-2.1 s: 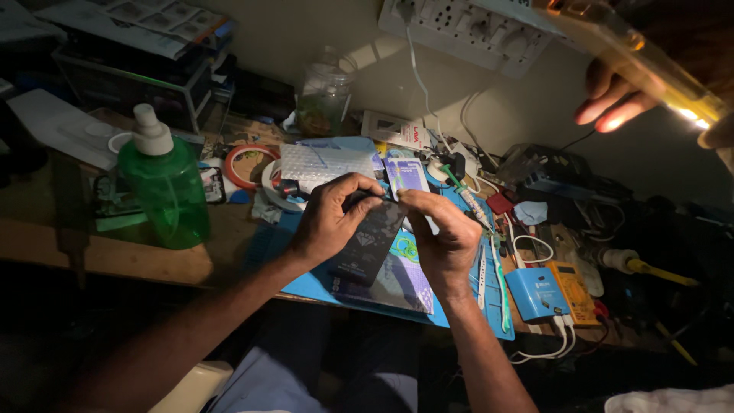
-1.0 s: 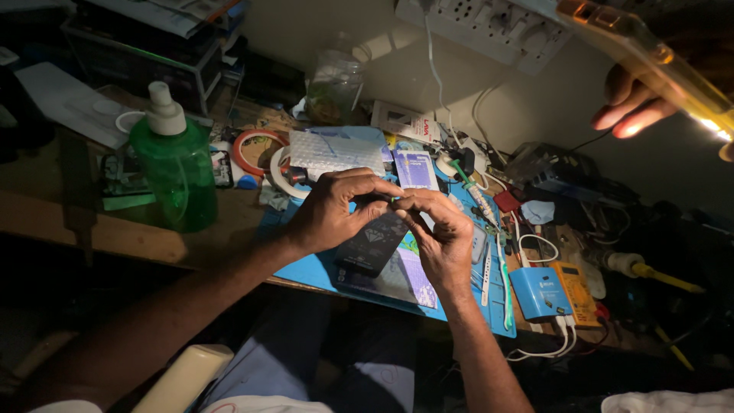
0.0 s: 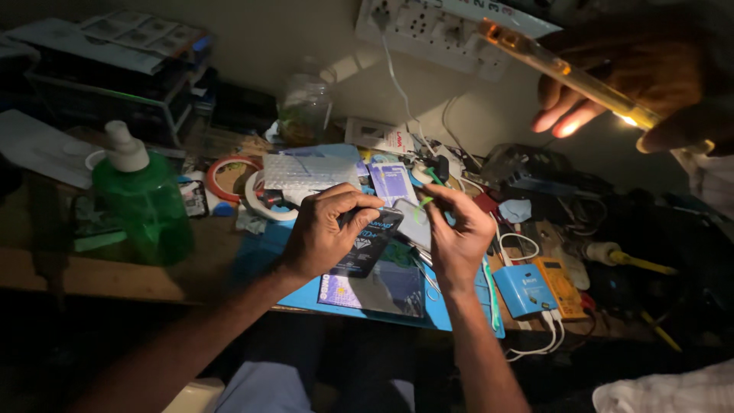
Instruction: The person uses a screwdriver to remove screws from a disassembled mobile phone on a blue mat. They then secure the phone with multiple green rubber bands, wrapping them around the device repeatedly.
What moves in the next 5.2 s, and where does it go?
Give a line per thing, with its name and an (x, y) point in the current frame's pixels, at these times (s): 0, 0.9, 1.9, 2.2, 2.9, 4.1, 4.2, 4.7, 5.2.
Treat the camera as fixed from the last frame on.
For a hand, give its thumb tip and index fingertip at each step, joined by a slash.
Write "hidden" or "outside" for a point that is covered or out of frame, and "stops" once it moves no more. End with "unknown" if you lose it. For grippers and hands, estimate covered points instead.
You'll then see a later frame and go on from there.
black mobile phone: (367, 242) (359, 245) (353, 241) (339, 219) (370, 244) (345, 199) (345, 208) (344, 225) (318, 161)
green rubber band: (427, 201) (384, 214) (374, 207) (360, 182) (386, 225) (345, 201) (346, 210) (345, 222) (341, 265)
left hand: (377, 212)/(380, 201) (372, 214)/(378, 195) (371, 213)/(368, 198) (337, 162)/(337, 165) (381, 221)/(378, 212) (337, 143)/(333, 144) (347, 149)/(339, 146) (355, 215)/(341, 199) (327, 154)/(320, 146)
right hand: (425, 197)/(428, 182) (390, 220)/(387, 205) (384, 213)/(377, 196) (396, 225)/(396, 223) (378, 243)/(402, 200) (360, 262)/(355, 275) (359, 261)/(356, 275) (352, 267)/(346, 275) (348, 383)/(360, 372)

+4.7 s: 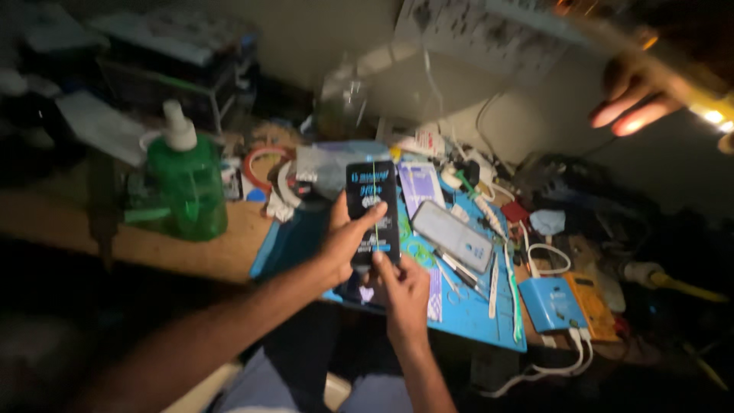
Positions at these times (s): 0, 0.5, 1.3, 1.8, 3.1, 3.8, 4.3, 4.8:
black mobile phone: (373, 213) (352, 148) (401, 242) (392, 267) (365, 236) (329, 220) (330, 216) (384, 236)
green rubber band: (374, 210) (366, 255) (400, 323) (427, 266) (369, 235) (330, 220) (335, 213) (381, 236)
green rubber band: hidden hidden hidden hidden hidden (415, 261) (436, 243) (431, 206)
left hand: (385, 204)/(372, 188) (361, 141)/(355, 134) (402, 270)/(400, 217) (386, 295)/(391, 259) (359, 228)/(360, 211) (319, 214)/(339, 197) (300, 200)/(341, 191) (392, 215)/(383, 196)
right hand: (377, 255)/(371, 263) (364, 373)/(377, 365) (512, 296)/(403, 261) (521, 277)/(426, 246) (400, 296)/(408, 282) (420, 266)/(425, 259) (453, 235)/(447, 235) (442, 214)/(444, 197)

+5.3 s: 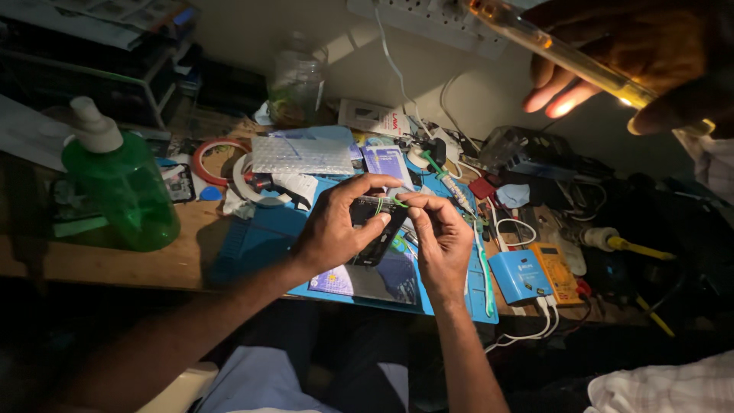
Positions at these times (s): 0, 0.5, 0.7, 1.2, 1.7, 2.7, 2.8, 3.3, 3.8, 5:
black mobile phone: (374, 229) (372, 225) (361, 207) (351, 221) (349, 218) (348, 221) (352, 220) (307, 161) (302, 181) (329, 246)
green rubber band: (376, 212) (365, 236) (356, 207) (347, 221) (344, 219) (343, 213) (345, 215) (298, 156) hidden (323, 241)
green rubber band: (399, 203) (396, 206) (380, 212) (367, 222) (364, 217) (360, 215) (365, 214) (355, 280) (379, 313) (344, 247)
left hand: (386, 218)/(396, 186) (390, 193)/(392, 180) (365, 159)/(365, 147) (359, 168)/(361, 161) (357, 171)/(362, 161) (367, 220)/(360, 197) (370, 236)/(361, 215) (324, 167)/(315, 151) (303, 194)/(310, 184) (337, 279)/(336, 251)
right hand: (412, 209)/(407, 203) (412, 230)/(413, 221) (394, 265)/(396, 251) (376, 287)/(384, 258) (369, 291)/(367, 271) (370, 272)/(358, 275) (371, 270)/(361, 271) (371, 381)/(376, 367) (473, 366)/(435, 336) (482, 228)/(446, 210)

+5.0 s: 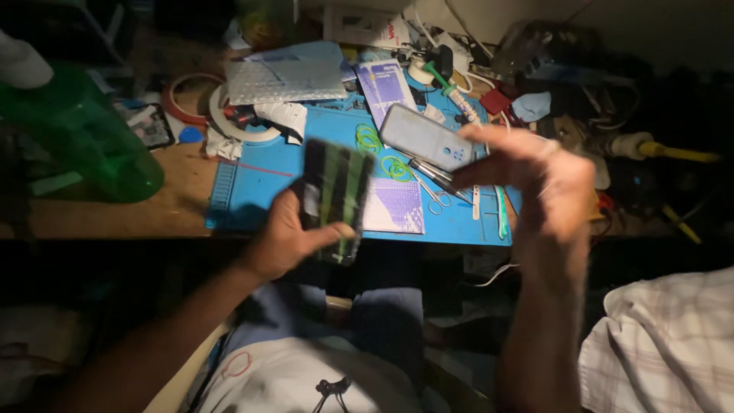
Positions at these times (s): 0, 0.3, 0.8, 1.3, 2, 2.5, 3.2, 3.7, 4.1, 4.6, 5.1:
black mobile phone: (335, 197) (278, 179) (256, 181) (309, 180) (341, 167) (344, 170) (344, 168) (335, 159) (309, 139) (332, 176) (291, 140)
green rubber band: (328, 193) (271, 182) (294, 180) (316, 179) (348, 144) (350, 141) (341, 152) (335, 159) (314, 141) (335, 175) (292, 133)
green rubber band: (351, 197) (292, 174) (258, 172) (298, 185) (328, 158) (328, 154) (329, 148) (316, 164) (294, 148) (315, 181) (273, 139)
green rubber band: hidden (404, 185) (410, 180) (372, 159) (405, 113) (373, 129) (370, 129) (369, 142) (334, 155) (349, 173) (340, 231)
left hand: (346, 232)/(343, 202) (248, 175)/(287, 147) (226, 169)/(246, 143) (309, 147)/(296, 121) (360, 151)/(353, 131) (360, 153)/(373, 117) (359, 153)/(368, 99) (346, 119)/(353, 100) (299, 75)/(300, 56) (327, 138)/(309, 99) (315, 145)/(309, 133)
right hand: (508, 167)/(463, 148) (410, 188)/(413, 180) (421, 180)/(421, 183) (369, 155)/(372, 153) (409, 137)/(404, 116) (388, 141)/(380, 122) (388, 139)/(377, 122) (385, 180)/(386, 175) (371, 243)/(367, 236) (363, 229)/(351, 230) (368, 335)/(373, 319)

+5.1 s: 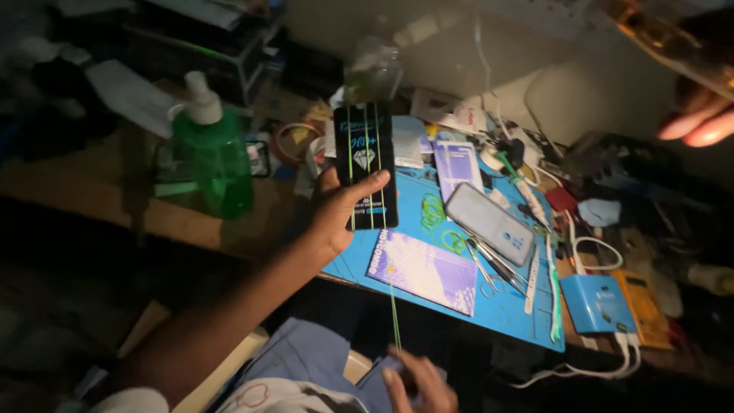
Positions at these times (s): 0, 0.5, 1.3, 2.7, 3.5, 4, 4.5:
black mobile phone: (366, 166) (360, 148) (403, 248) (326, 205) (341, 198) (404, 223) (388, 222)
green rubber band: (368, 161) hidden hidden (328, 205) (375, 217) (403, 224) (388, 223)
green rubber band: (351, 163) hidden hidden (314, 207) (374, 223) (409, 233) (390, 235)
green rubber band: (388, 258) (413, 315) (454, 268) (346, 202) (379, 207) (399, 211) (418, 201)
green rubber band: hidden hidden hidden (430, 202) (443, 212) (484, 210) (499, 205)
left hand: (387, 175)/(382, 164) (373, 161)/(374, 155) (398, 276)/(397, 239) (292, 186)/(346, 179) (333, 175)/(346, 182) (416, 195)/(425, 201) (409, 203)/(414, 193)
right hand: (390, 369)/(398, 354) (437, 390)/(433, 367) (595, 303)/(450, 241) (438, 211)/(438, 204) (470, 205)/(464, 208) (503, 201)/(485, 200) (512, 198)/(498, 201)

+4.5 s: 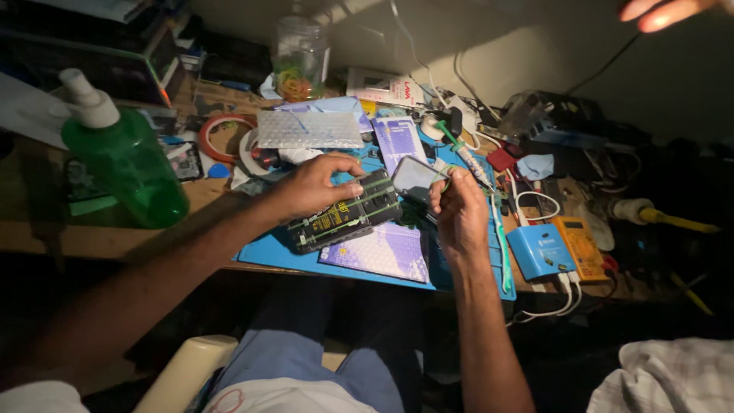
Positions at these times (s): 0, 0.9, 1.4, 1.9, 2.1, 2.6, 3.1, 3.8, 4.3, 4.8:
black mobile phone: (343, 211) (356, 226) (344, 212) (344, 232) (349, 233) (372, 214) (389, 213) (348, 229) (344, 228) (349, 233)
green rubber band: (343, 212) (352, 212) (359, 212) (346, 230) (353, 225) (372, 214) hidden hidden hidden hidden
green rubber band: (347, 224) (352, 225) (355, 226) (344, 249) (352, 244) (375, 231) hidden hidden (339, 229) (348, 236)
green rubber band: (369, 186) (368, 194) (367, 199) (368, 216) (369, 212) (369, 202) hidden hidden hidden hidden
green rubber band: (447, 177) (383, 209) (385, 208) (376, 227) (369, 228) (408, 204) (445, 218) (386, 215) stops
left hand: (360, 189)/(364, 178) (366, 219)/(385, 195) (356, 200)/(369, 181) (360, 215)/(373, 200) (359, 208)/(374, 200) (344, 231)/(362, 206) (343, 219)/(360, 198) (385, 195)/(391, 218) (379, 200)/(390, 221) (373, 194)/(381, 211)
right hand: (458, 168)/(446, 172) (397, 224)/(394, 214) (405, 235)/(406, 227) (388, 253)/(383, 252) (377, 260)/(383, 258) (424, 233)/(418, 232) (442, 230)/(431, 224) (424, 215)/(399, 226) (416, 220)/(396, 226) (392, 230)/(390, 229)

